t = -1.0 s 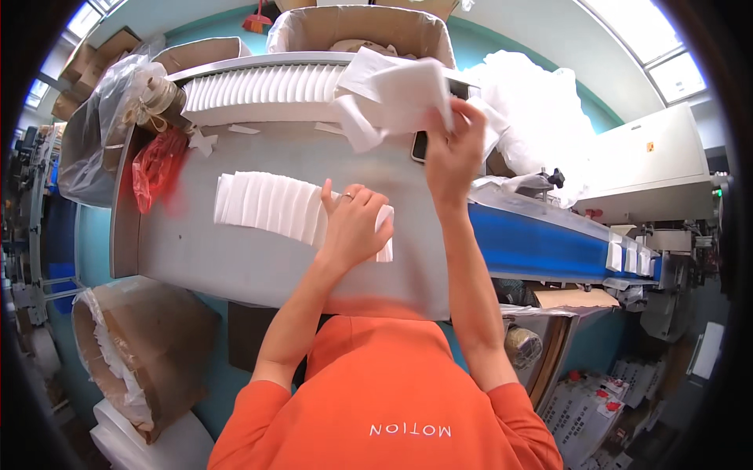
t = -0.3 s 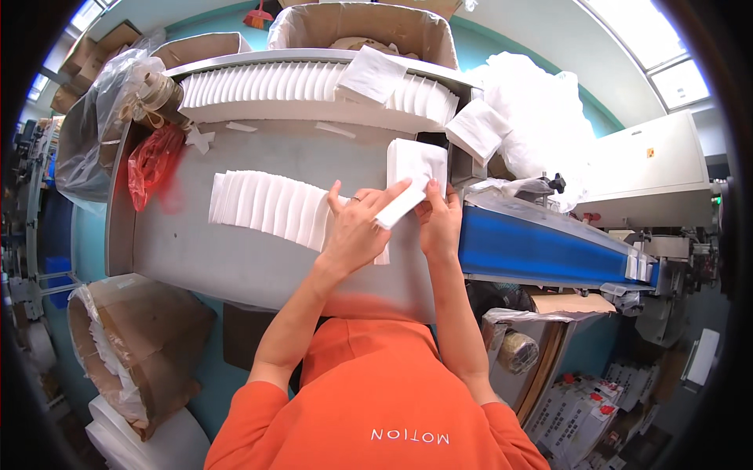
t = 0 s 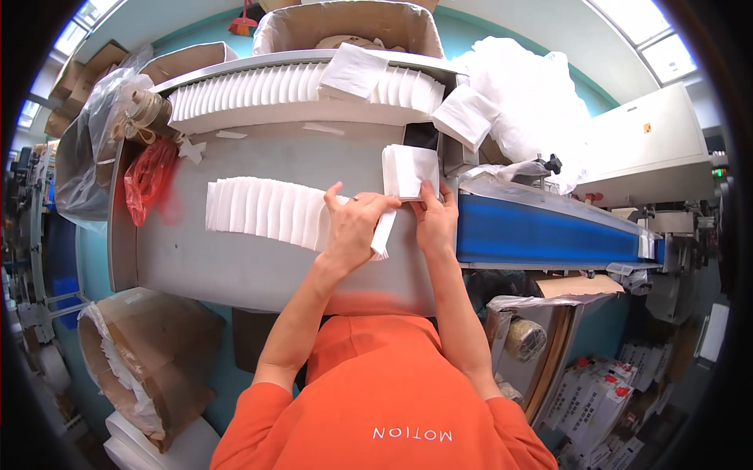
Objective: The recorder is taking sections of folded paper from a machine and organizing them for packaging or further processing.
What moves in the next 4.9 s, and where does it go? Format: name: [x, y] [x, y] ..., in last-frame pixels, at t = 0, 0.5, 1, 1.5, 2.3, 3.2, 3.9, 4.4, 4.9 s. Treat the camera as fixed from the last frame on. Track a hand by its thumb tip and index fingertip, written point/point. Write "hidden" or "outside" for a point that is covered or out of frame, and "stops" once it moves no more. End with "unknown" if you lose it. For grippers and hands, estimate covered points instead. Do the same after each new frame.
loose stack of folded white napkins: [411, 172] [428, 197] [428, 197] [428, 197] [428, 197] [428, 197] [426, 198] [419, 195] hidden
single white napkin: [354, 70] [354, 70] [354, 70] [352, 72] [350, 72] [354, 73] [428, 190] hidden hidden
left hand: [379, 224]/[396, 204] [366, 210]/[356, 149] [366, 214]/[370, 162] [368, 217]/[376, 168] [368, 218]/[383, 179] [373, 224]/[390, 189] [368, 219]/[384, 189] [370, 216]/[387, 190] [370, 214]/[374, 177]
right hand: [430, 180]/[434, 179] [484, 121]/[498, 110] [479, 99]/[486, 93] [369, 64]/[371, 58] [369, 59]/[369, 56] [371, 69]/[374, 68] [460, 196]/[452, 192] [409, 201]/[414, 173] [379, 188]/[381, 182]

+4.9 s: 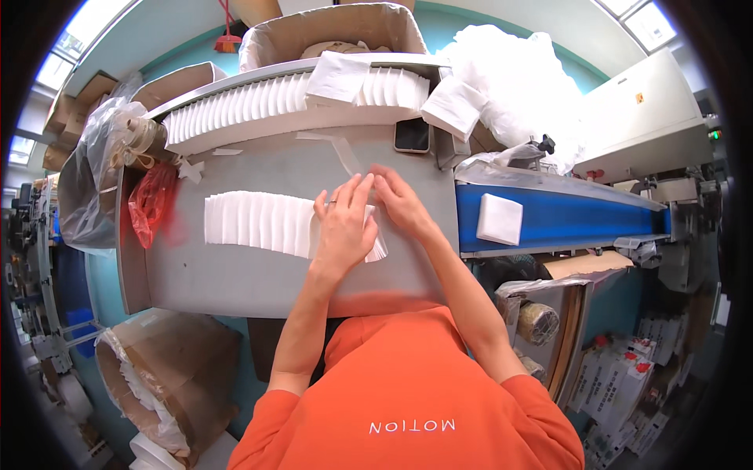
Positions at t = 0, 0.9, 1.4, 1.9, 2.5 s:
short row of folded white napkins: [292, 224] [366, 243] [366, 239] [373, 234] [382, 234]
small stack of folded white napkins: [500, 220] [454, 248] hidden hidden hidden
small stack of folded white napkins: hidden [509, 213] [509, 213] [509, 213] [458, 255]
left hand: [371, 214]/[371, 178] [277, 223]/[269, 216] [291, 220]/[298, 216] [338, 229]/[290, 207] [358, 238]/[317, 203]
right hand: [378, 188]/[380, 183] [449, 235]/[434, 233] [430, 232]/[420, 230] [436, 232]/[426, 233] [446, 251]/[439, 246]

